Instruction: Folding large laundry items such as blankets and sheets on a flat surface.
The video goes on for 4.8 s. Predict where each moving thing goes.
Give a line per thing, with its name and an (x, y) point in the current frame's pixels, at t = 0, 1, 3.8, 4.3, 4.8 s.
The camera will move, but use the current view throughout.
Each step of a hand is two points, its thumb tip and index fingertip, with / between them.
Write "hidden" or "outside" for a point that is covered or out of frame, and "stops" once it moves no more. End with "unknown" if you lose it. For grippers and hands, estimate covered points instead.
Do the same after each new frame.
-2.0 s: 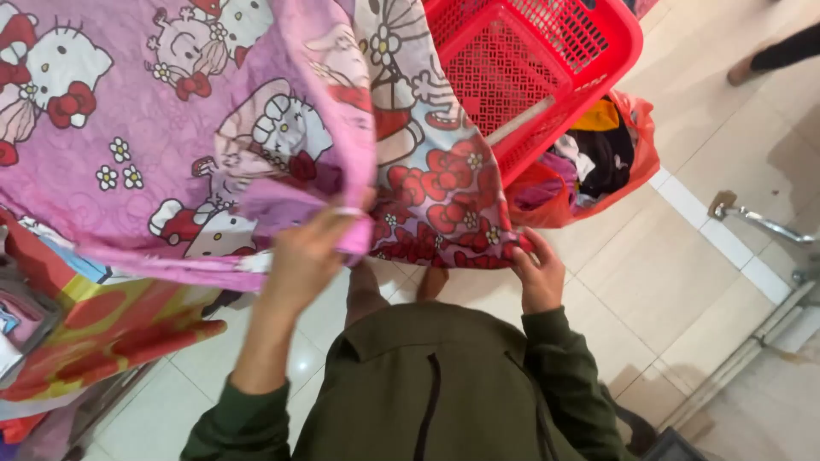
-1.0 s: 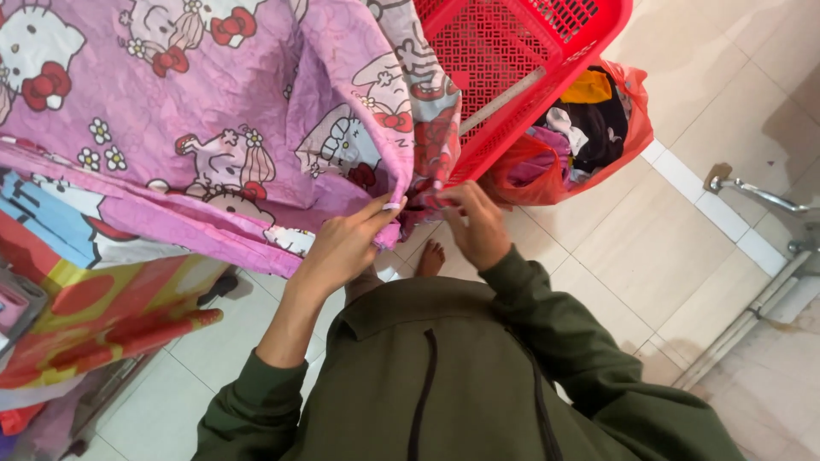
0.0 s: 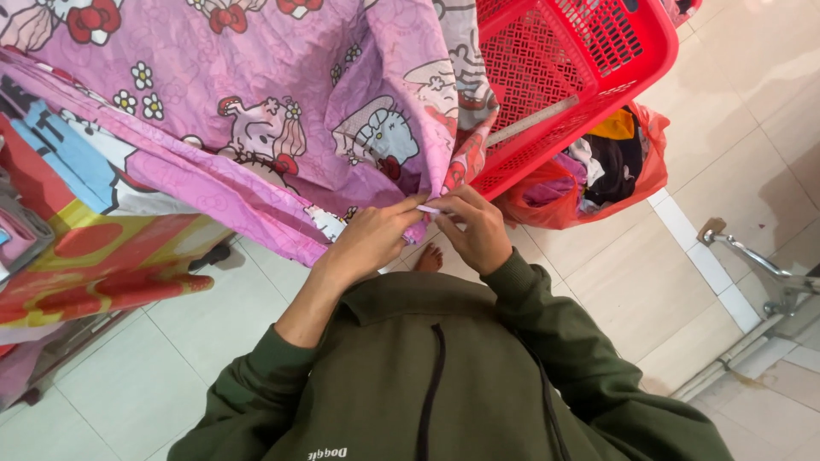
pink and blue Hello Kitty bedsheet: (263, 115) (345, 131) (402, 74) (348, 106) (301, 143)
left hand: (396, 240)/(419, 225) (319, 294)/(313, 278) (318, 216)/(323, 231) (279, 355)/(254, 355) (238, 369)/(204, 393)
right hand: (434, 215)/(427, 203) (494, 127)/(500, 113) unknown

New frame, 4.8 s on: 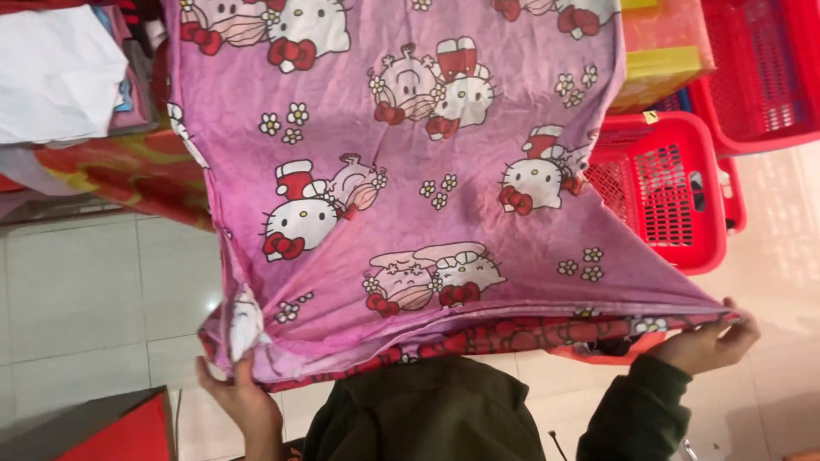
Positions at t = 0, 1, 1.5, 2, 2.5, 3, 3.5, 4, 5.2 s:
pink and blue Hello Kitty bedsheet: (423, 199) (390, 59) outside outside outside (406, 14) outside (384, 44) (389, 9)
left hand: (247, 354)/(198, 358) outside outside outside outside outside (309, 35)/(284, 13) (285, 133)/(260, 146) (209, 138)/(207, 133)
right hand: (733, 311)/(727, 315) outside outside outside outside outside (570, 32)/(589, 16) (588, 142)/(588, 140) (636, 106)/(634, 111)

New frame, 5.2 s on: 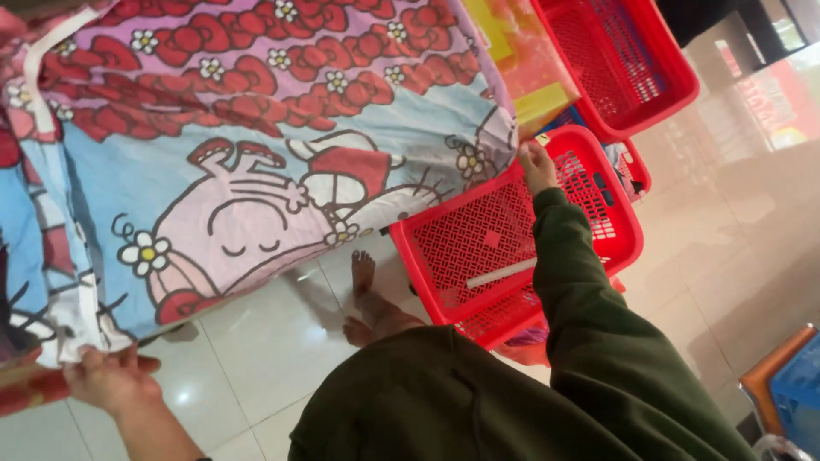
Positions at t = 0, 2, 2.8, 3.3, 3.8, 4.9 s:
pink and blue Hello Kitty bedsheet: (250, 147) (246, 198) (256, 207) (264, 172) (287, 144) (233, 112)
left hand: (88, 352)/(83, 347) (423, 278)/(425, 286) (226, 178)/(228, 178) unknown
right hand: (524, 150)/(524, 152) (438, 157)/(433, 148) (440, 159)/(432, 135) (414, 196)/(413, 197) (462, 172)/(470, 162) (449, 112)/(458, 95)

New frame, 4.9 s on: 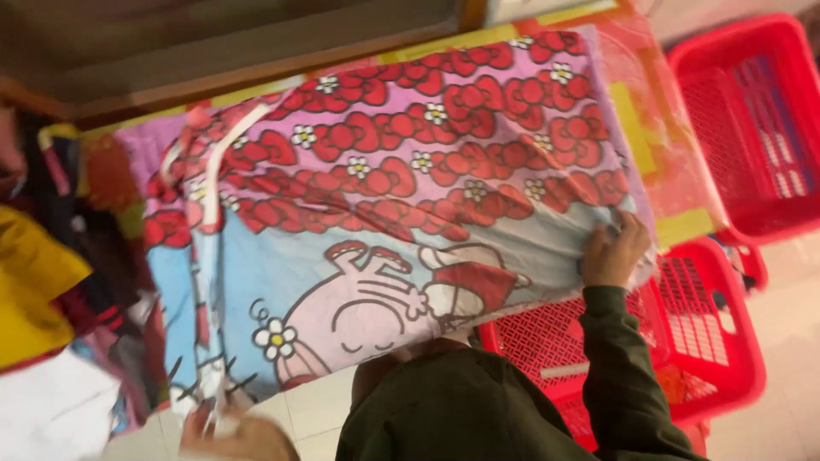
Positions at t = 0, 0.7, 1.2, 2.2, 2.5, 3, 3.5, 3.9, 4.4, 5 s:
pink and blue Hello Kitty bedsheet: (391, 211) (372, 219) (319, 227) (308, 255) (315, 254) (326, 249) (344, 257) (347, 229) (323, 195) (359, 188)
left hand: (207, 395)/(199, 409) (224, 396)/(219, 394) (232, 399)/(182, 399) (200, 424)/(177, 412) (194, 428)/(180, 410) (205, 408)/(219, 403) (196, 407)/(215, 410) (190, 412)/(201, 399) (164, 397)/(167, 383) (186, 266)/(156, 255)
right hand: (604, 227)/(619, 212) (378, 192)/(399, 163) (205, 227)/(204, 220) (208, 383)/(212, 359) (235, 384)/(207, 364) (216, 375)/(220, 352) (176, 313)/(171, 302) (213, 175)/(200, 171) (182, 158)/(176, 142) (213, 157)/(180, 124)

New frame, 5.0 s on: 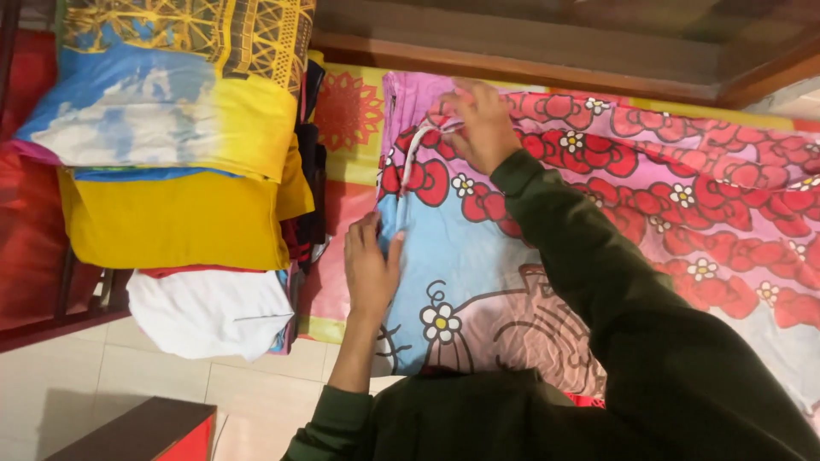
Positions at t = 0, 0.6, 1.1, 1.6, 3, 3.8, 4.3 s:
pink and blue Hello Kitty bedsheet: (596, 230) (578, 205) (592, 249) (541, 240) (497, 239) (513, 241) (533, 230)
left hand: (401, 234)/(379, 213) (387, 231)/(382, 234) (390, 259)/(360, 240) (383, 264)/(365, 266) (597, 192)/(601, 147) (494, 137)/(489, 131) (594, 140)/(601, 125)
right hand: (445, 138)/(441, 101) (377, 168)/(385, 155) (437, 199)/(440, 183) (705, 361)/(726, 350) outside outside outside

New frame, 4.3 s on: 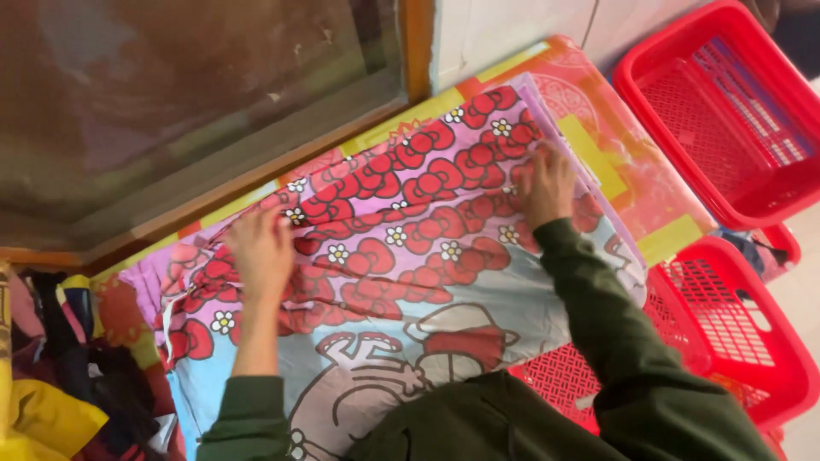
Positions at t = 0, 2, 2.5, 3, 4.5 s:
pink and blue Hello Kitty bedsheet: (391, 269) (364, 239) (364, 239) (361, 240) (385, 248)
right hand: (522, 171)/(530, 152) (583, 353)/(580, 352) (514, 398)/(513, 387) outside/(429, 458) (186, 280)/(156, 282)

